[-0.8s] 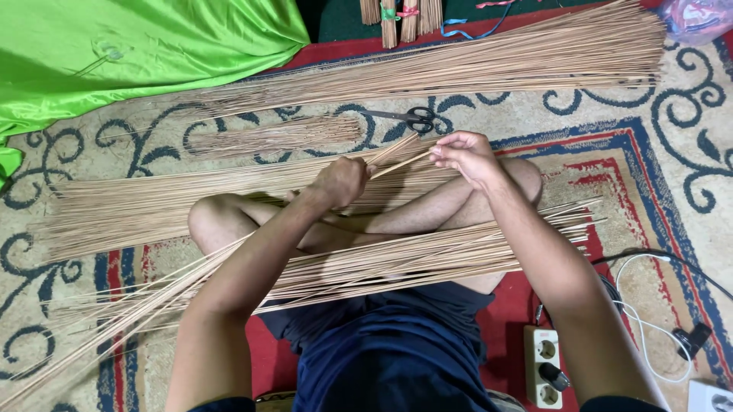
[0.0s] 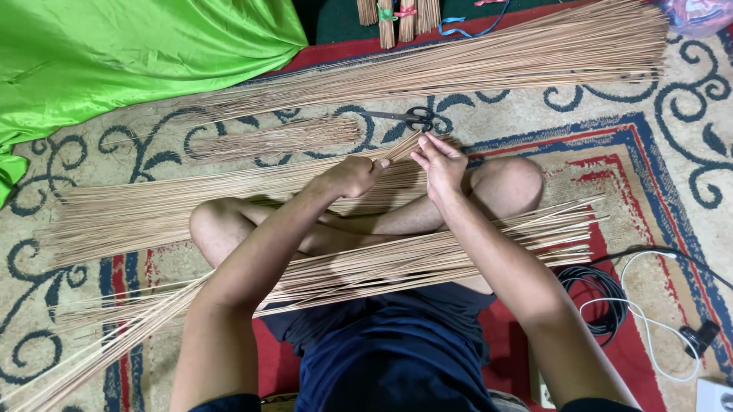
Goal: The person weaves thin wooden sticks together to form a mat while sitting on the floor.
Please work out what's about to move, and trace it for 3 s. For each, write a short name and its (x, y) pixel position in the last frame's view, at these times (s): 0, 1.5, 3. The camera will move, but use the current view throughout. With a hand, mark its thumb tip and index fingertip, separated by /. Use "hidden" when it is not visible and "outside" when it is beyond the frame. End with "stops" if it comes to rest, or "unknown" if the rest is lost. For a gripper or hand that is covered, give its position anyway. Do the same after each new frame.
handful of long thin wooden sticks: (206, 278) (225, 210) (223, 213)
left hand: (385, 170)/(369, 188) (373, 202)/(360, 204) (382, 197)/(375, 192)
right hand: (421, 139)/(429, 132) (482, 110)/(431, 115) (409, 178)/(414, 172)

